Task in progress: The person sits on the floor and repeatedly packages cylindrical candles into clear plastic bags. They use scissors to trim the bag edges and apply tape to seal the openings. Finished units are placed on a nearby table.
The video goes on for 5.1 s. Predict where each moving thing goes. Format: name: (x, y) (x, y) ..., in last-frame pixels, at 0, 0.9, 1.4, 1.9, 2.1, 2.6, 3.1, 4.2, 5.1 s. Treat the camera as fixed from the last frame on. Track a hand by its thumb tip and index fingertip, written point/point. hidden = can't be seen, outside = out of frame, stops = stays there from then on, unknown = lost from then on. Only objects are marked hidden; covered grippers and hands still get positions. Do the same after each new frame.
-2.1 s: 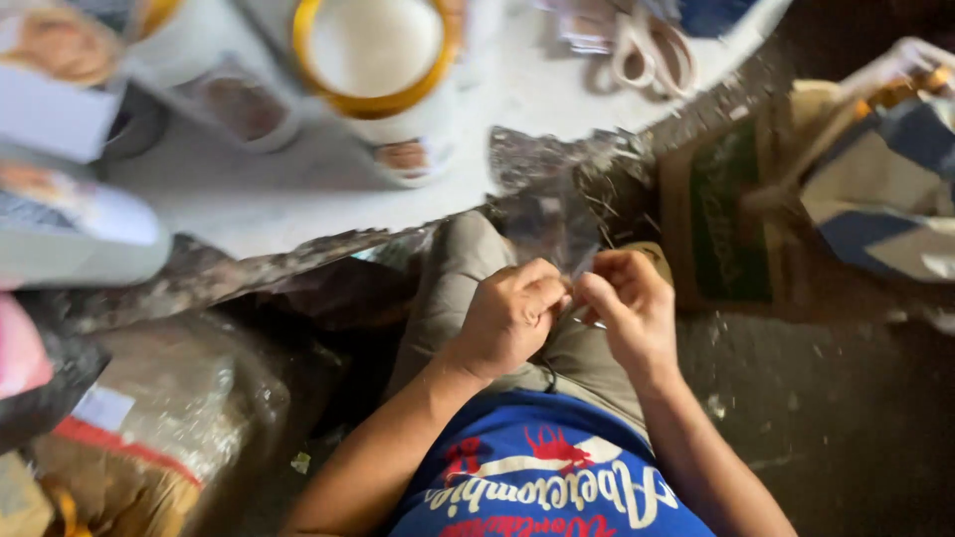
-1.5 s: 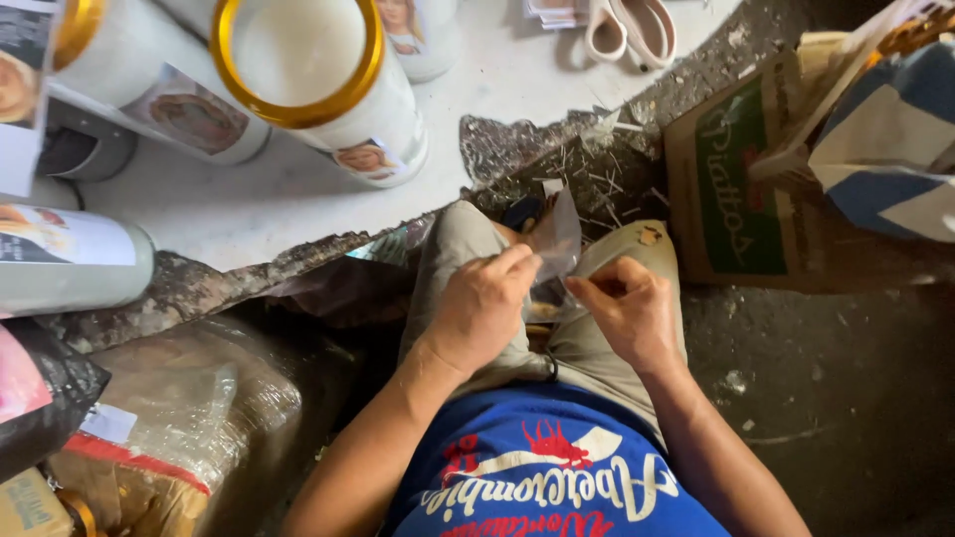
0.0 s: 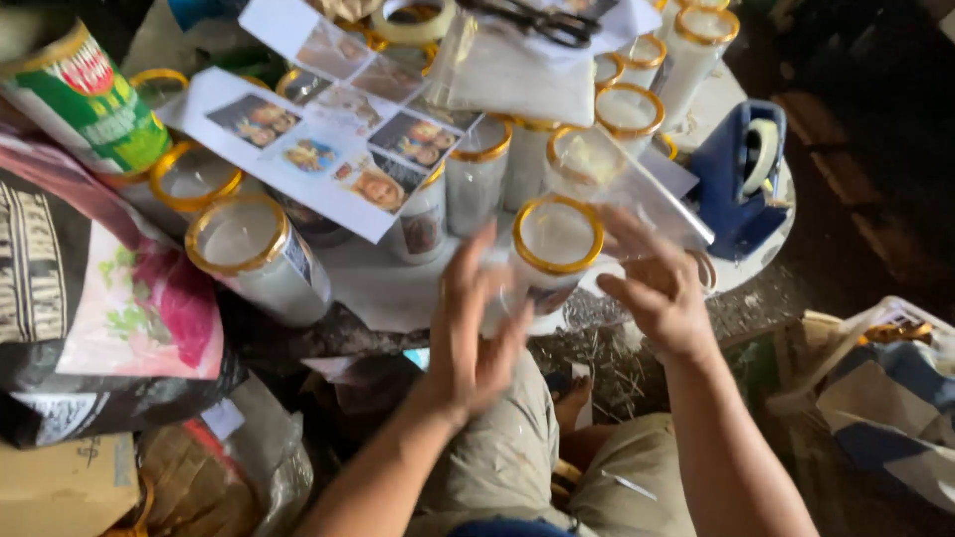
gold-rimmed white candle with picture label: (554, 257) (550, 264) (577, 341) (539, 381) (543, 385) (484, 440) (523, 445) (492, 533) (561, 470)
clear plastic bag: (627, 201) (567, 227) (584, 300) (551, 369) (552, 383) (514, 482) (528, 445) outside (566, 460)
left hand: (528, 306)/(515, 260) (582, 320)/(515, 205) (621, 387)/(568, 276) (562, 395)/(549, 343) (576, 429)/(544, 360) (463, 412)/(478, 426) (510, 477)/(497, 410) (490, 497)/(544, 502) (576, 520)/(557, 423)
right hand: (592, 271)/(595, 204) (560, 310)/(566, 251) (605, 348)/(568, 327) (567, 461)/(579, 379) (566, 438)/(577, 399) (651, 507)/(661, 494) (539, 431)/(541, 427) outside (566, 433)/(561, 427)

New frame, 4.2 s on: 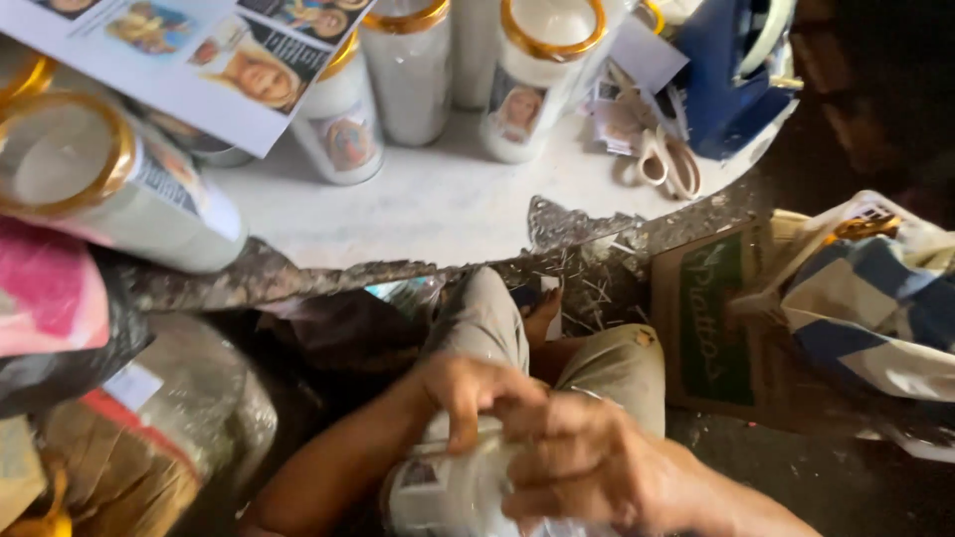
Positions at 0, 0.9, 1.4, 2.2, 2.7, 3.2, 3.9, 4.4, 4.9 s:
gold-rimmed white candle with picture label: (455, 485) (532, 395) (541, 391) (538, 378) (526, 378) (511, 394) (504, 385) (512, 391) (499, 397)
clear plastic bag: (470, 489) (537, 384) (546, 380) (544, 366) (530, 368) (511, 391) (505, 379) (513, 389) (501, 394)
left hand: (454, 441)/(514, 436) (548, 442)/(527, 348) (550, 436)/(538, 353) (558, 413)/(548, 345) (546, 421)/(534, 343) (532, 429)/(518, 385) (522, 422)/(510, 370) (530, 429)/(515, 366) (471, 352)/(531, 354)
right hand: outside/(511, 503) (536, 357)/(530, 351) (544, 355)/(538, 345) (538, 340)/(540, 347) (521, 347)/(520, 346) (603, 297)/(587, 252) (783, 161)/(813, 121) (810, 144)/(770, 102) (509, 373)/(472, 328)

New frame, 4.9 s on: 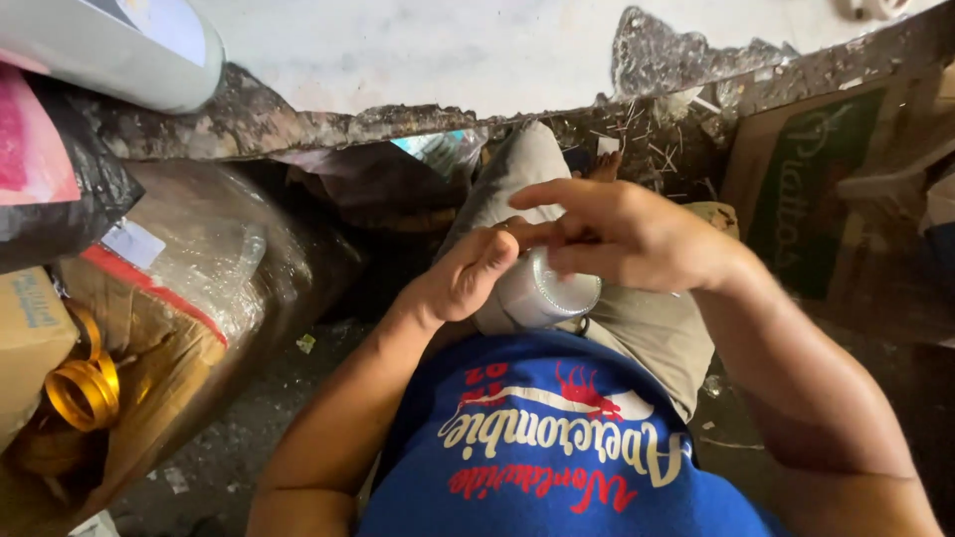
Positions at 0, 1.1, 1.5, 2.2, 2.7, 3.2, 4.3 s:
gold-rimmed white candle with picture label: (537, 289) (522, 279) (532, 295) (515, 274) (513, 297) (520, 271) (528, 268)
clear plastic bag: (540, 286) (525, 252) (533, 276) (512, 245) (525, 279) (526, 236) (530, 264)
scissors with pale beige handles: (877, 7) (877, 7) outside (657, 282) (609, 286) (773, 168) outside
left hand: (508, 237)/(582, 238) (527, 267)/(541, 227) (507, 311)/(540, 248) (524, 269)/(512, 202) (519, 262)/(537, 264) (539, 263)/(534, 194) (542, 337)/(532, 263)
right hand: (553, 262)/(511, 202) (563, 273)/(576, 244) outside (675, 333)/(678, 278) (639, 330)/(615, 260) (781, 205)/(783, 169) outside

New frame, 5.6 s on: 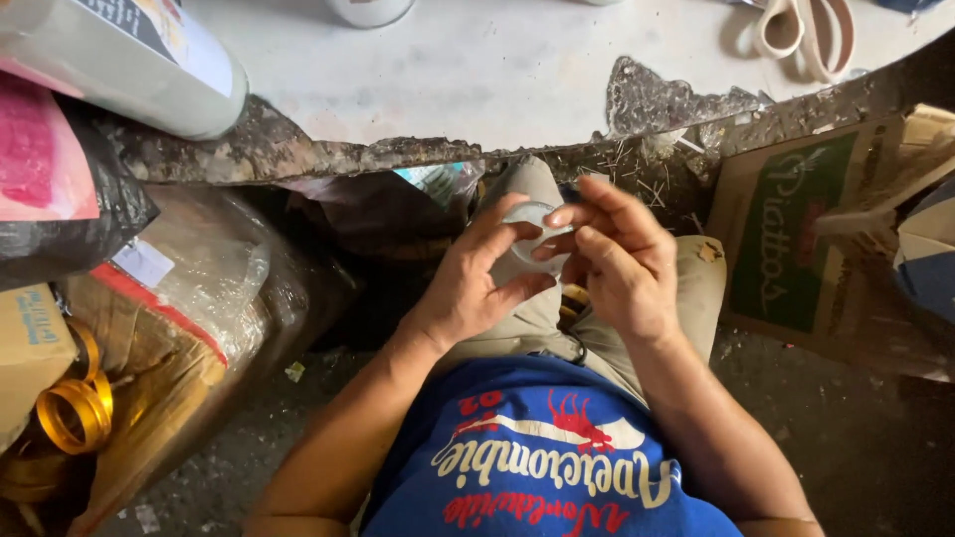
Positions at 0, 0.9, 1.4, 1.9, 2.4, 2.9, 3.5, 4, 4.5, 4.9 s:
gold-rimmed white candle with picture label: (528, 246) (554, 258) (548, 261) (559, 290) (528, 275) (487, 236) (521, 289) (517, 287) (517, 281) (520, 292)
clear plastic bag: (528, 243) (554, 258) (550, 258) (563, 287) (535, 271) (492, 236) (532, 276) (528, 274) (525, 271) (529, 284)
left hand: (557, 284)/(543, 232) (554, 316)/(533, 209) (583, 313)/(515, 182) (570, 345)/(557, 215) (526, 317)/(513, 198) (524, 251)/(434, 183) (566, 287)/(539, 206) (553, 285)/(538, 207) (557, 286)/(539, 211) (575, 296)/(546, 208)
right hand: (581, 236)/(584, 179) (591, 279)/(569, 205) (555, 260)/(555, 251) (580, 264)/(582, 227) (574, 254)/(582, 275) (530, 245)/(524, 262) outside outside outside (603, 279)/(611, 233)

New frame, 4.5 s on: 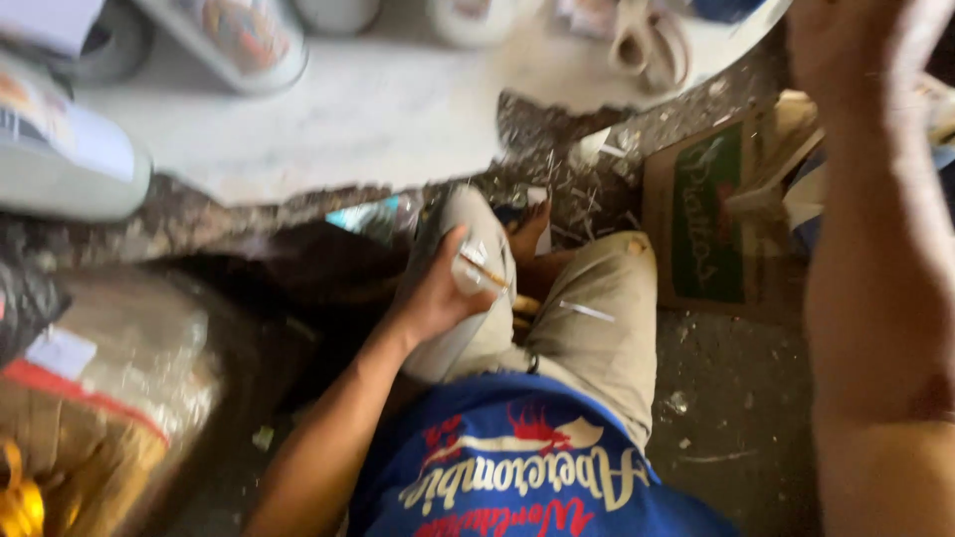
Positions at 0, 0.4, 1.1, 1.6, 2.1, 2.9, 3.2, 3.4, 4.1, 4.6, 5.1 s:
gold-rimmed white candle with picture label: (460, 301) (461, 312) (458, 310) (463, 310) (466, 315) (429, 306) (416, 297) (424, 276) (447, 307) (446, 304) (462, 298)
clear plastic bag: (466, 291) (468, 302) (467, 298) (472, 306) (478, 310) (437, 304) (420, 296) (427, 276) (451, 300) (450, 297) (468, 290)
left hand: (497, 300)/(468, 232) (511, 306)/(472, 229) (490, 303)/(456, 226) (483, 332)/(476, 228) (496, 348)/(474, 250) (460, 327)/(454, 259) (447, 309)/(354, 259) (457, 284)/(374, 230) (487, 291)/(454, 217) (481, 290)/(454, 218) (504, 290)/(469, 213)
right hand: (783, 31)/outside (529, 286)/(526, 242) (508, 307)/(511, 290) (525, 287)/(533, 271) (509, 268)/(511, 261) (479, 295)/(481, 312) (461, 295)/(461, 316) (451, 292)/(469, 323) outside outside (570, 273)/(564, 201)

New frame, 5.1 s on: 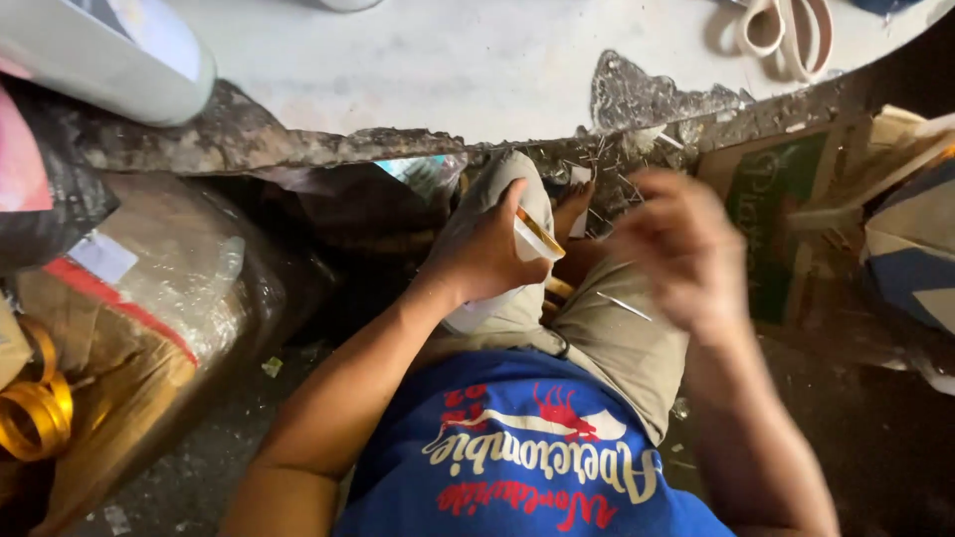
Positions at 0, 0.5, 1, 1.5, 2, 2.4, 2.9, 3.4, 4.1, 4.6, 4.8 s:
gold-rimmed white candle with picture label: (504, 268) (502, 268) (486, 270) (381, 155) outside outside outside stops
clear plastic bag: (512, 261) (508, 262) (492, 264) (380, 151) outside outside outside stops
gold-rimmed white candle with dark text label: (104, 57) (104, 57) (104, 57) (104, 57) (104, 57) (104, 57) (104, 57) (104, 57) outside outside outside
left hand: (551, 268)/(527, 180) (555, 271)/(525, 190) (527, 272)/(503, 185) (409, 249)/(245, 54) outside outside outside (116, 161)/outside (257, 42)/(21, 10) (288, 127)/(28, 69) (578, 109)/outside
right hand: (639, 264)/(646, 184) (530, 239)/(552, 231) (547, 264)/(571, 253) (570, 243)/(575, 220) (562, 249)/(562, 228) (526, 194)/(534, 158) unknown

